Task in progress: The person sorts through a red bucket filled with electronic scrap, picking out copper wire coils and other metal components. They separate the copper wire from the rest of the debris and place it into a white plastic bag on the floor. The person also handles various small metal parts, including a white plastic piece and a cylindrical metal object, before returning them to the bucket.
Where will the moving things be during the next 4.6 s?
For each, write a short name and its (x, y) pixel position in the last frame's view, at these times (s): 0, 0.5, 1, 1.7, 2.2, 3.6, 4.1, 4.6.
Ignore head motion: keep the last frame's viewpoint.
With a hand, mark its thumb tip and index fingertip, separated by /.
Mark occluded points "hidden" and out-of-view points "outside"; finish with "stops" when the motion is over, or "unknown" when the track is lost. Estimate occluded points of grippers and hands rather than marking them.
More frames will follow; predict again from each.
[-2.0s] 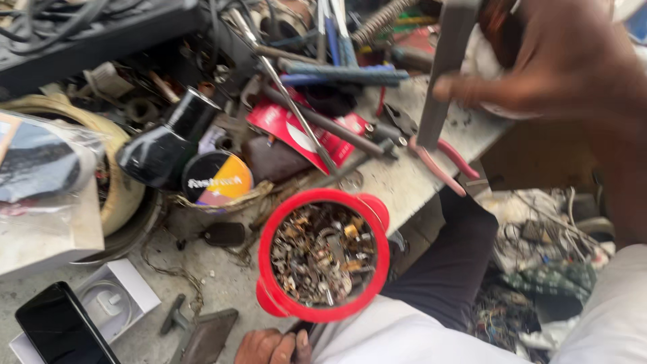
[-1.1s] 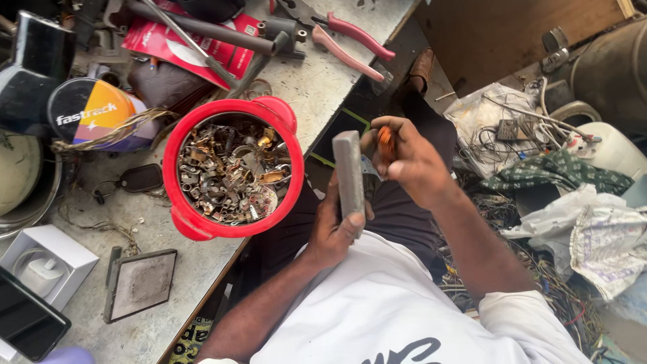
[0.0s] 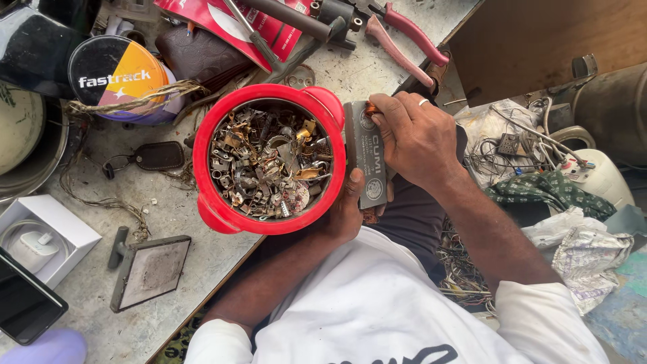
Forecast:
gray rectangular sharpening stone: (366, 154) (366, 153) (371, 154) (375, 140) (368, 136) (366, 127) (349, 98) (343, 86)
small copper wire coil: (372, 108) (392, 126) (410, 142) (398, 141) hidden (411, 130) (417, 135) (427, 170)
ball of copper wire: (370, 215) (375, 216) (379, 216) (375, 206) (372, 199) hidden (370, 187) (390, 171)
left hand: (351, 171)/(385, 185) (358, 170)/(386, 186) (368, 176)/(385, 174) (370, 162)/(383, 157) (347, 147)/(384, 158) (373, 175)/(381, 155) (364, 156)/(378, 156) (378, 195)/(386, 149)
right hand: (373, 117)/(374, 98) (373, 145)/(362, 132) (424, 144)/(408, 136) (410, 146)/(398, 136) (376, 101)/(376, 92) (426, 130)/(410, 130) (436, 133)/(417, 131) (397, 191)/(411, 162)

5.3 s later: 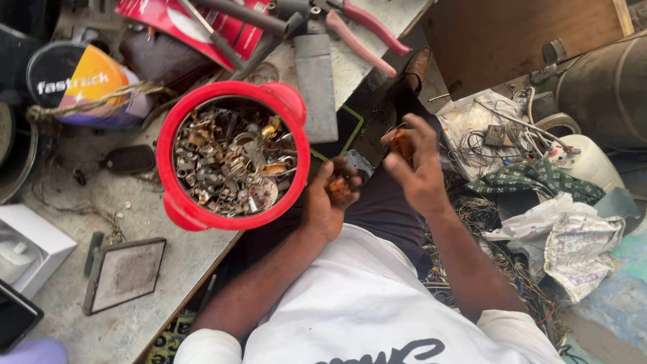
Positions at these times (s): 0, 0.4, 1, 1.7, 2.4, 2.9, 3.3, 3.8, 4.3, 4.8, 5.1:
gray rectangular sharpening stone: (315, 88) (315, 88) (315, 88) (315, 88) (330, 87) (327, 88) (320, 77) (321, 76) (327, 69) stops
ball of copper wire: (340, 188) (325, 189) (367, 161) (358, 101) (320, 58) (322, 77) (324, 90) (326, 106) (389, 104) (464, 53) hidden
left hand: (329, 162)/(344, 158) (322, 166)/(331, 168) (365, 156)/(365, 143) (340, 148)/(354, 135) (333, 135)/(361, 133) (336, 132)/(358, 135) (336, 130)/(363, 137) (331, 130)/(357, 134) (342, 152)/(357, 151) (345, 198)/(348, 188) (334, 199)/(334, 190)
right hand: (393, 164)/(402, 124) (454, 94)/(453, 91) unknown

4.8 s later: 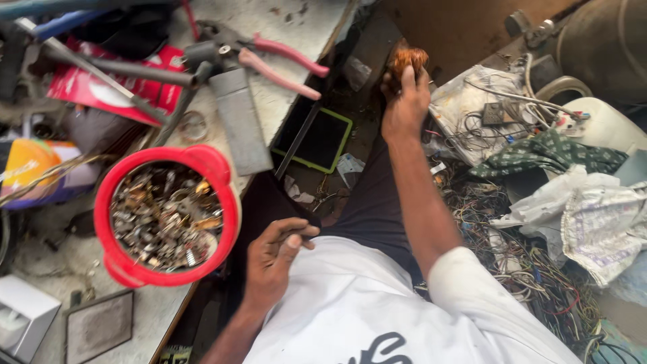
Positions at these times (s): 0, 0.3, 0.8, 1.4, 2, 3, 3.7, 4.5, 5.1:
red-rimmed bucket of metal scrap: (167, 216) (167, 216) (167, 216) (167, 225) (167, 222) (164, 224) (160, 224) (135, 243) (135, 243)
tangle of thin dark copper wire: hidden hidden hidden hidden hidden hidden (141, 217) (131, 210) (153, 162)
left hand: (299, 237)/(306, 224) (291, 239)/(295, 227) (261, 289)/(250, 279) (218, 280)/(184, 276) (211, 278)/(186, 274) (208, 279)/(185, 274) (207, 280)/(183, 275) (145, 223)/(119, 208) (133, 241)/(64, 226)
right hand: (409, 67)/(405, 59) outside (412, 67)/(428, 40) (188, 182)/(164, 185) (199, 205)/(174, 204) (188, 180)/(168, 179) (160, 196)/(136, 199) (120, 182)/(109, 188) (146, 129)/(144, 127)

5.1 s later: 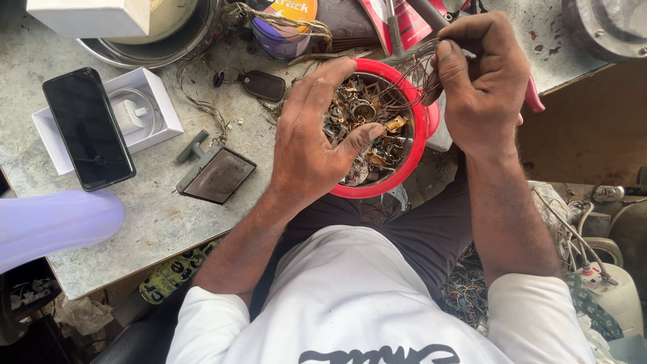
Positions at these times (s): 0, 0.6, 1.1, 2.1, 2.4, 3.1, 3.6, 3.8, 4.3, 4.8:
tangle of thin dark copper wire: (412, 73) (423, 86) (424, 79) (380, 100) (370, 77) (402, 98) (391, 110) (389, 106) (387, 117) (416, 151)
left hand: (376, 128)/(353, 71) (375, 141)/(371, 108) (362, 153)/(356, 129) (372, 107)/(401, 82) (383, 98)/(397, 78) (395, 130)/(375, 79) (402, 148)/(390, 86) (401, 140)/(394, 81) (376, 127)/(375, 117) (410, 178)/(404, 129)
right hand: (445, 44)/(449, 42) (459, 51)/(469, 50) (458, 54)/(464, 53) (391, 85)/(385, 68) (391, 84)/(385, 64) (416, 82)/(416, 84) (410, 102)/(402, 101) (401, 107)/(393, 105) (383, 158)/(390, 125) (409, 166)/(434, 149)

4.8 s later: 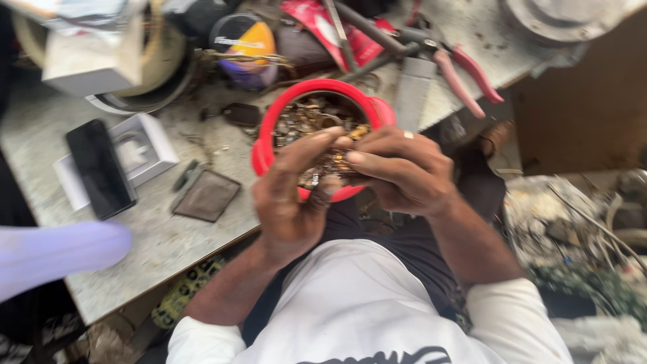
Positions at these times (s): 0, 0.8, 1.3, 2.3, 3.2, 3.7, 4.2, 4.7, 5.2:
gray rectangular sharpening stone: (412, 99) (412, 99) (412, 99) (411, 116) stops
tangle of thin dark copper wire: (342, 160) (359, 182) (369, 195) hidden hidden hidden (428, 162) (423, 164) (440, 199)
left hand: (338, 182)/(325, 143) (365, 195)/(357, 168) (371, 204)/(369, 195) (411, 158)/(429, 171) (419, 158)/(434, 168) (415, 160)/(429, 169) (414, 186)/(424, 190) (412, 197)/(420, 195) (411, 218)/(413, 197)
right hand: (349, 175)/(353, 155) (362, 186)/(372, 178) (366, 211)/(369, 181) (433, 102)/(436, 94) (436, 97)/(434, 86) (436, 166)/(415, 144) (446, 170)/(438, 160) (445, 178)/(438, 169) (448, 209)/(450, 200)

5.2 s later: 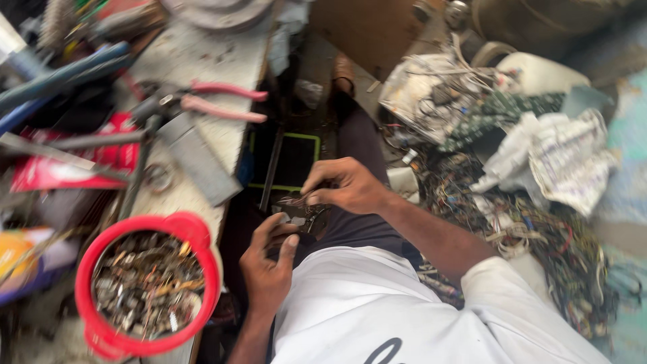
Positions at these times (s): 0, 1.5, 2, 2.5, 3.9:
left hand: (293, 235)/(282, 215) (310, 227)/(278, 198) (268, 347)/(248, 341) (180, 354)/(158, 361) (142, 359)/(149, 342)
right hand: (310, 204)/(305, 196) (311, 128)/(306, 125) unknown

